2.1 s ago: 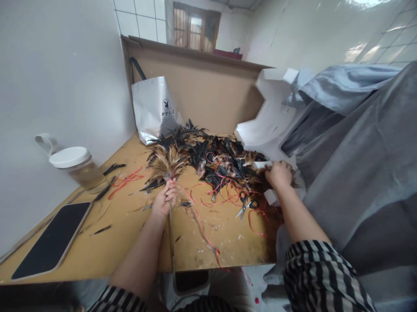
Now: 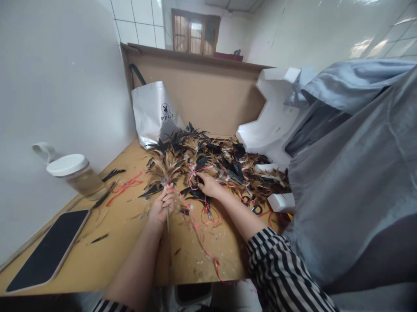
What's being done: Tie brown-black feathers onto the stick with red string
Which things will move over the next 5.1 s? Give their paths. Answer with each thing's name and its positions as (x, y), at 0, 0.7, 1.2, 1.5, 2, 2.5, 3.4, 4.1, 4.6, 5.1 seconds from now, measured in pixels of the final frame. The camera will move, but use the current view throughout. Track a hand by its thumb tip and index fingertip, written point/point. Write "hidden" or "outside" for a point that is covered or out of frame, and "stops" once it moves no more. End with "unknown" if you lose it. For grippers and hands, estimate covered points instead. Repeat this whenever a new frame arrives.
stick with brown-black feathers: (167, 171) (168, 172) (170, 171) (169, 171) (166, 171) (166, 173) (169, 178) (174, 177) stops
small brown feather tuft: hidden hidden hidden (227, 158) (191, 165) (183, 172) (178, 176) hidden hidden hidden
left hand: (167, 190)/(170, 183) (167, 189)/(171, 183) (168, 189)/(172, 183) (167, 188)/(171, 182) (165, 190)/(169, 185) (168, 188)/(172, 186) (175, 190)/(175, 193) (178, 191)/(177, 197) (178, 191)/(176, 199) unknown
right hand: (199, 185)/(195, 174) (223, 173)/(223, 176) (225, 168)/(224, 172) (225, 164)/(228, 164) (189, 179)/(191, 178) (181, 185)/(183, 184) (171, 193)/(175, 193) (174, 194)/(181, 194) stops

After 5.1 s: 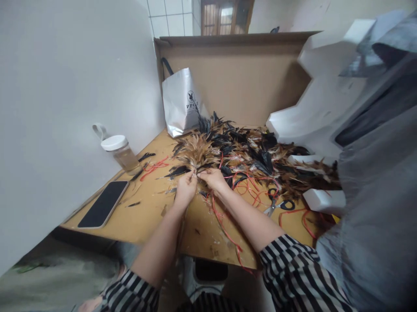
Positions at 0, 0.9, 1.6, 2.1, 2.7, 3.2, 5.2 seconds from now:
stick with brown-black feathers: (195, 158) (199, 154) (197, 156) (196, 154) (196, 156) (202, 156) (186, 156)

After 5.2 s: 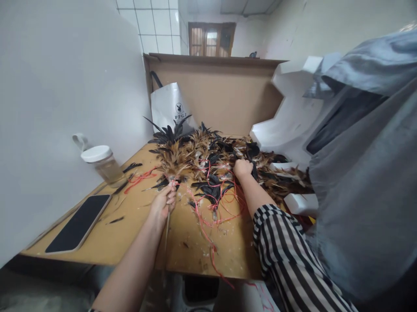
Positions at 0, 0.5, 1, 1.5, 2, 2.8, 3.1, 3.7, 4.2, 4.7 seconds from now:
light brown feather tuft: hidden (231, 148) (187, 160) (184, 165) (181, 169) hidden hidden hidden hidden hidden
left hand: (173, 185)/(175, 183) (175, 185)/(177, 184) (179, 184)/(178, 187) (176, 181)/(180, 186) (181, 186)/(180, 189) (179, 184)/(180, 187) (180, 189)/(182, 185) (182, 187)/(180, 182) (182, 188)/(181, 184) (185, 188)/(185, 185)

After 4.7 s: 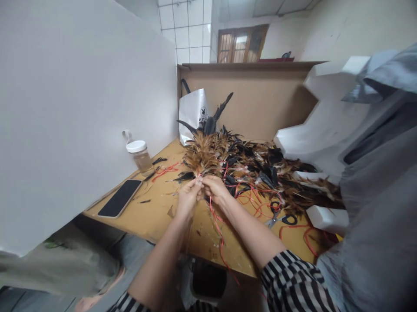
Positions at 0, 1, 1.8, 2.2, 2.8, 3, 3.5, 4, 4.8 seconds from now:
stick with brown-black feathers: (201, 161) (192, 160) (185, 162) (184, 161) (184, 162) stops
red binding string: (218, 227) (220, 222) (207, 226) stops
loose red string: hidden (255, 200) (232, 185) (235, 175) (281, 181) (260, 198) hidden hidden hidden
brown feather clump: hidden hidden hidden hidden hidden (232, 186) (231, 184) (239, 163) (228, 177)
left hand: (203, 182)/(203, 180) (193, 177)/(193, 177) (186, 179)/(187, 175) (185, 178)/(186, 175) (185, 178)/(186, 176) (185, 178)/(187, 175) stops
right hand: (198, 178)/(203, 182) (198, 180)/(198, 184) (227, 170)/(226, 172) (237, 157)/(238, 158) (301, 171)/(293, 176) (263, 184)/(268, 189) (239, 188)/(235, 187) (234, 169)/(235, 167) (231, 178)/(229, 177)

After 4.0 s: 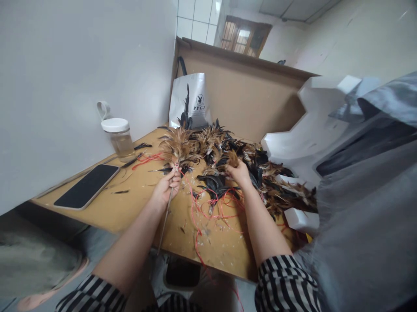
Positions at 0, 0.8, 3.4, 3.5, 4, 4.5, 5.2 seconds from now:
brown feather clump: (233, 160) (218, 173) hidden hidden hidden hidden hidden
dark brown feather clump: hidden hidden (306, 166) (305, 180) hidden hidden hidden
brown-black feather tuft: hidden hidden hidden hidden (244, 178) (237, 165) (226, 159)
right hand: (226, 166)/(227, 164) (220, 175)/(219, 174) (292, 173)/(294, 173) (296, 182)/(307, 183) (247, 176)/(249, 178) (241, 171)/(242, 174) (228, 166)/(232, 168)

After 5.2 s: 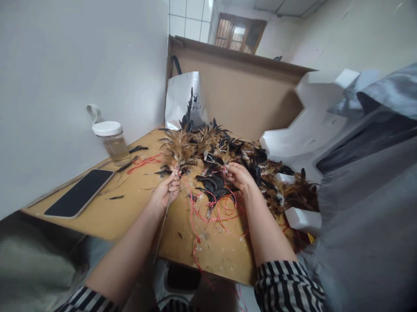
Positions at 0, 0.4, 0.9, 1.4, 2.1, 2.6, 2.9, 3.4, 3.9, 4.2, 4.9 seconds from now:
stick with brown-black feathers: (179, 156) (182, 158) (190, 159) (192, 159) (193, 158) (194, 158) (194, 158) (189, 161) (186, 161) (189, 162) (195, 162)
red binding string: (194, 231) (194, 231) (194, 231) (194, 231) (194, 231) (194, 231) (197, 229) (202, 229) (201, 230) (202, 232) (206, 235)
brown-black feather tuft: (223, 159) (211, 160) (194, 163) (190, 165) (194, 164) (193, 163) (193, 164) hidden hidden hidden hidden
left hand: (175, 175)/(178, 172) (180, 177)/(182, 175) (189, 178)/(188, 180) (189, 179)/(189, 180) (191, 182)/(191, 182) (191, 181)/(191, 181) (192, 181)/(191, 182) (190, 180)/(188, 183) (187, 182)/(189, 177) (185, 184)/(188, 176) (194, 181)/(192, 181)
right hand: (225, 166)/(230, 168) (212, 171)/(212, 172) (196, 177)/(196, 177) (190, 180)/(191, 179) (191, 179)/(191, 179) (191, 177)/(192, 177) (189, 177)/(192, 179) (189, 180)/(189, 182) (189, 182)/(187, 188) (188, 181)/(187, 186) (190, 181)/(192, 182)

